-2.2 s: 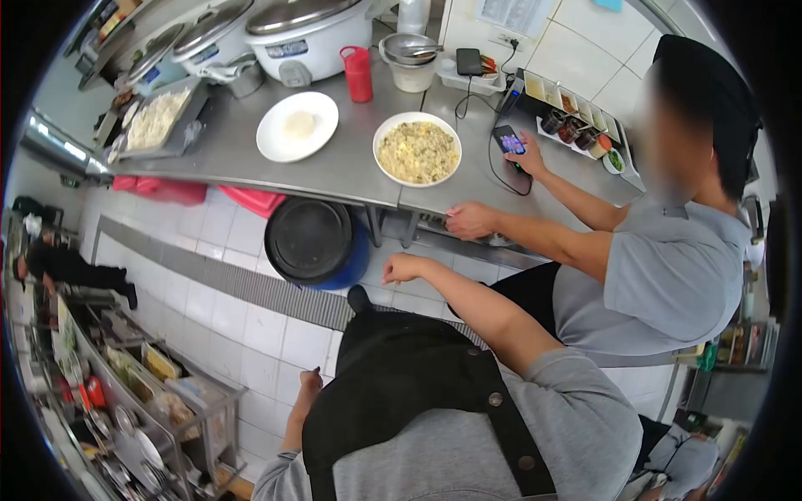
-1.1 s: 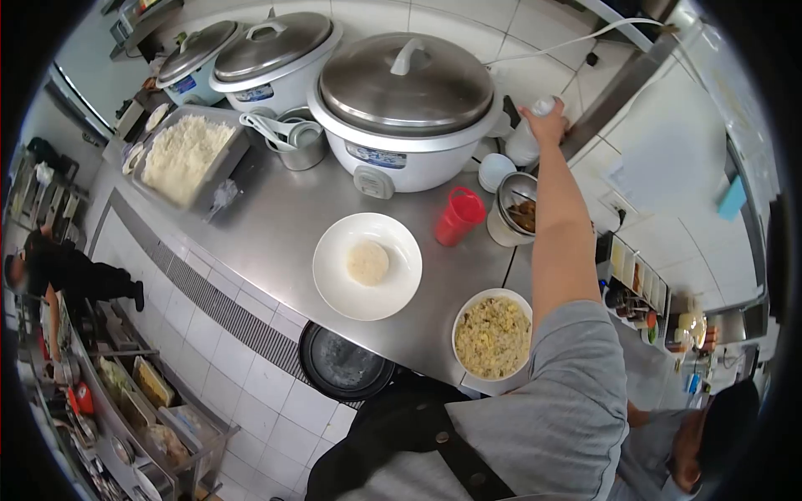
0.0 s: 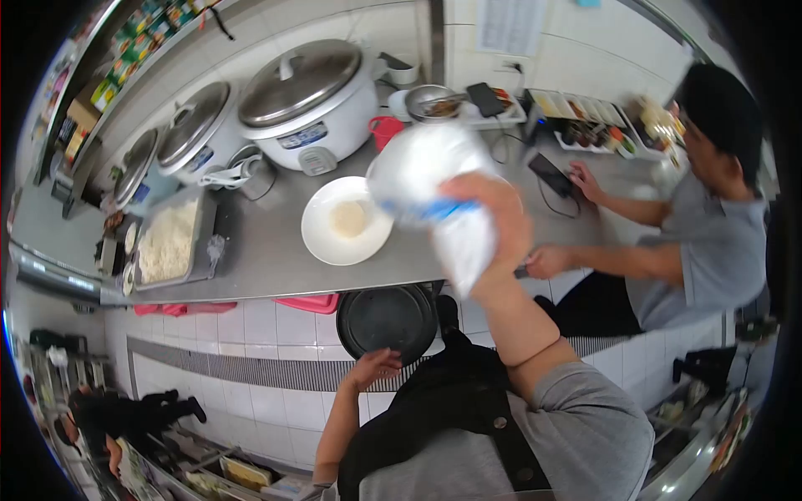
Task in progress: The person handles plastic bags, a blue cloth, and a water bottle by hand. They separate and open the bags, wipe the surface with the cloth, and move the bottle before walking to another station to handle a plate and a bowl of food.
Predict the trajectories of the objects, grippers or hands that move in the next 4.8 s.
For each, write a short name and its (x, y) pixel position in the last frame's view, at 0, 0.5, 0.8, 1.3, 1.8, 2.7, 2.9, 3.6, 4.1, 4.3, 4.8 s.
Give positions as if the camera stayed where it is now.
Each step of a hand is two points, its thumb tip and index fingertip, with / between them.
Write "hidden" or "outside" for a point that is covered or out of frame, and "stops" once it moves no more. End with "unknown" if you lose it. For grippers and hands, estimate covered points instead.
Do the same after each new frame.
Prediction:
bottle covered with white plastic bags: (432, 194) (538, 415) (610, 426) (684, 420) (736, 350) (753, 231) (740, 202) (724, 171) stops
left hand: (387, 350)/(397, 355) (507, 367)/(519, 375) (611, 405)/(609, 414) (678, 412)/(676, 424) (729, 341)/(726, 352) (732, 241)/(732, 249) (722, 222)/(720, 226) (723, 192)/(722, 195) (724, 194)/(723, 197) stops
right hand: (427, 221)/(449, 189) (545, 439)/(557, 422) (638, 450)/(654, 438) (689, 426)/(698, 416) (737, 347)/(738, 346) (748, 240)/(748, 234) (737, 211)/(739, 205) (723, 184)/(722, 174) (727, 212)/(726, 207) (728, 204)/(727, 200) (733, 201)/(734, 198)

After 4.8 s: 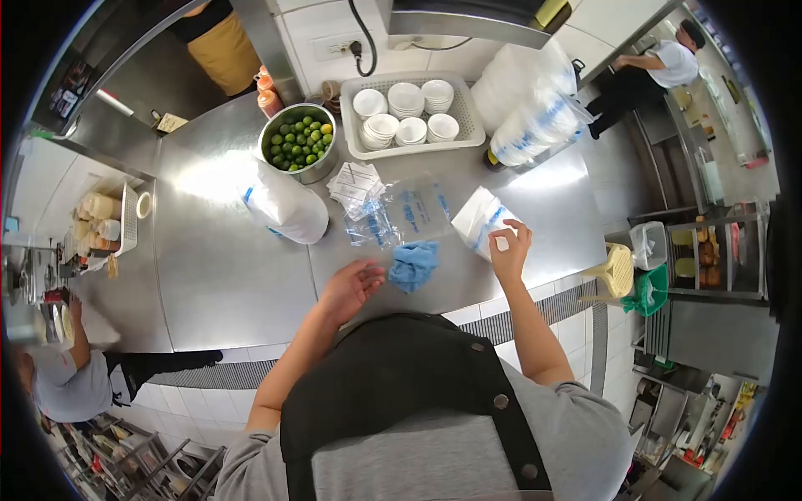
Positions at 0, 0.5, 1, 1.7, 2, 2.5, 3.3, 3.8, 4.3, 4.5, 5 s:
thin plastic bag with blue print: (486, 222) (368, 282) (301, 352) (264, 370) (301, 383) (294, 340) (158, 414) (120, 332) (180, 287) (181, 286) (262, 235)
thin plastic bag with blue print: hidden hidden hidden hidden hidden (339, 280) (234, 307) (187, 233) (222, 226) (202, 254) (275, 273)
left hand: (364, 261)/(374, 263) (404, 251)/(407, 227) (370, 273)/(363, 266) (357, 264)/(353, 247) (363, 268)/(351, 266) (318, 293)/(286, 307) (264, 315)/(255, 308) (206, 196)/(206, 190) (248, 182)/(256, 186) (253, 207)/(273, 207) (283, 215)/(291, 211)
right hand: (495, 237)/(498, 231) (402, 250)/(404, 238) (406, 241)/(406, 238) (384, 227)/(380, 222) (413, 182)/(427, 189) (420, 171)/(428, 179) (286, 290)/(304, 291) (262, 226)/(267, 229) (301, 184)/(300, 194) (308, 186)/(306, 196) (331, 212)/(330, 211)

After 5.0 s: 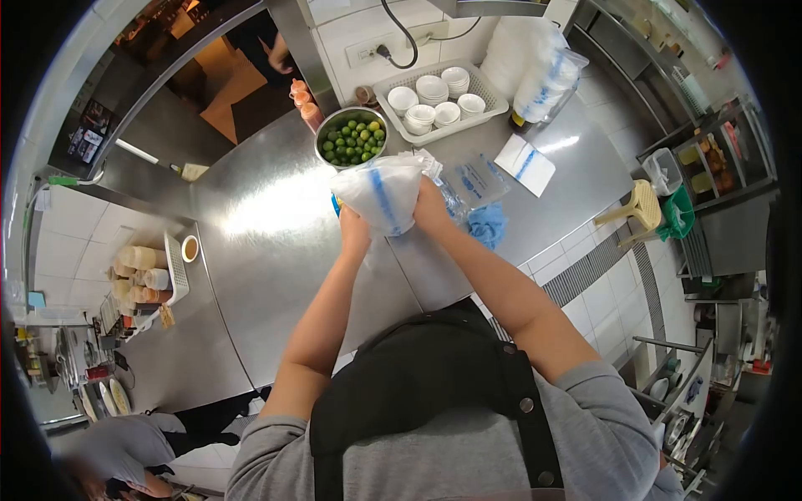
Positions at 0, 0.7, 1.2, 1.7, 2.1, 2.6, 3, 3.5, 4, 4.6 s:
thin plastic bag with blue print: (381, 195) (410, 173) (410, 173) (410, 173) (410, 173) (410, 173) hidden hidden hidden hidden
thin plastic bag with blue print: (368, 261) (396, 273) (521, 164) (529, 144) (545, 140) (520, 197) (422, 217) (386, 195) (381, 193) (380, 189)
left hand: (365, 202)/(370, 198) (369, 251)/(372, 253) (493, 141)/(484, 142) (520, 138)/(527, 124) (546, 176)/(550, 170) (478, 203)/(477, 196) (350, 177)/(352, 175) (363, 196)/(366, 194) (367, 201)/(368, 197) (391, 237)/(380, 234)
right hand: (409, 190)/(408, 190) (491, 240)/(490, 228) (522, 147)/(504, 152) (522, 147)/(522, 147) (513, 129)/(512, 124) (521, 165)/(524, 160) (412, 143)/(413, 144) (402, 178)/(402, 177) (401, 183)/(401, 186) (462, 201)/(461, 160)

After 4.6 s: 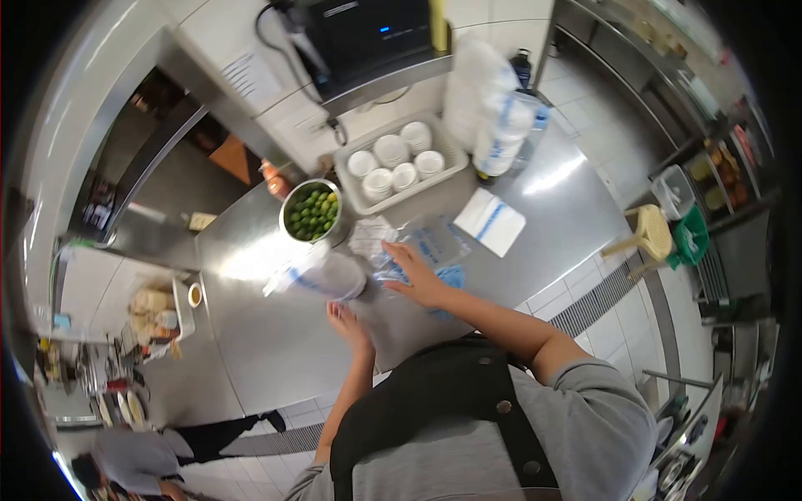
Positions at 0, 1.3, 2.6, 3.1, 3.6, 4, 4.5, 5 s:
clear water bottle with blue lid: (531, 135) (523, 190) (405, 313) (450, 245) (577, 200) (698, 211) hidden hidden
left hand: (339, 307)/(334, 302) (451, 261)/(435, 224) outside outside outside (557, 412)/(489, 366) (566, 367)/(522, 291) (560, 340)/(524, 252)
right hand: (389, 283)/(389, 242) (517, 205)/(539, 154) (415, 340)/(391, 286) (444, 269)/(464, 201) (510, 220)/(594, 108) (594, 216)/(732, 161) unknown

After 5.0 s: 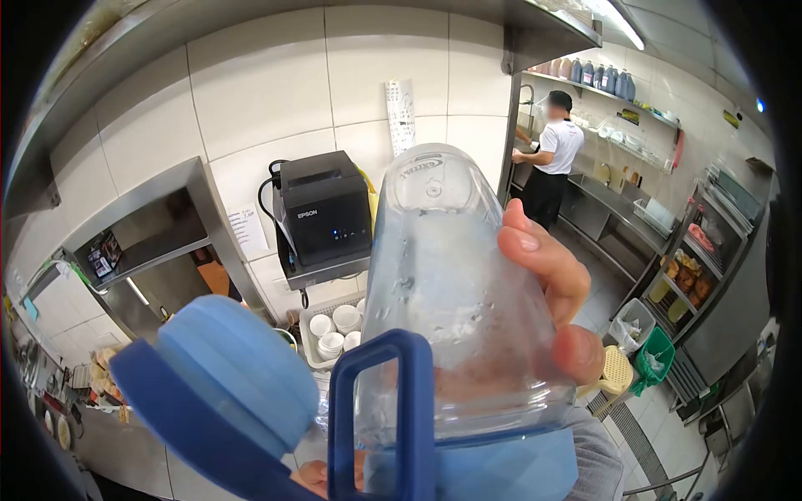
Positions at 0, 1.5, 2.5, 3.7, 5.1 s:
clear water bottle with blue lid: (461, 338) (428, 331) (470, 305) (463, 315) (460, 319)
left hand: (396, 443)/(365, 384) (385, 415)/(380, 363) (387, 439)/(387, 388) (344, 498)/(262, 480) outside
right hand: (437, 328)/(546, 302) (457, 316)/(461, 287) (456, 312)/(486, 297) (475, 286)/(472, 281) (471, 288)/(475, 282)

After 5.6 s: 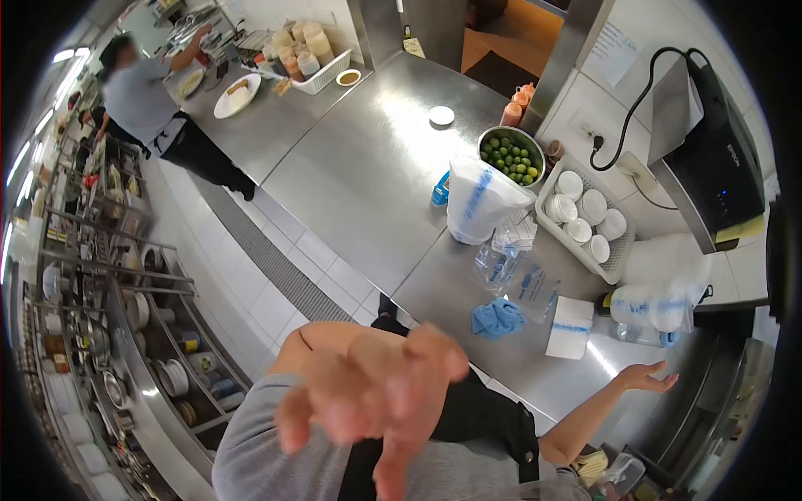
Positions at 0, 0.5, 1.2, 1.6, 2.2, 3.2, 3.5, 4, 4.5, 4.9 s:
blue cloth: (496, 318) (494, 320) hidden hidden (564, 365) (564, 365) (564, 365) (564, 365) (564, 365) (515, 330)
left hand: (434, 499)/(283, 432) (458, 337)/(466, 232) outside outside outside outside/(563, 494) outside outside outside outside
right hand: (665, 360)/(677, 376) (479, 339)/(502, 316) (429, 427)/(425, 362) (420, 429)/(422, 376) (433, 444)/(419, 400) (574, 432)/(580, 443) (627, 471)/(642, 493) outside unknown

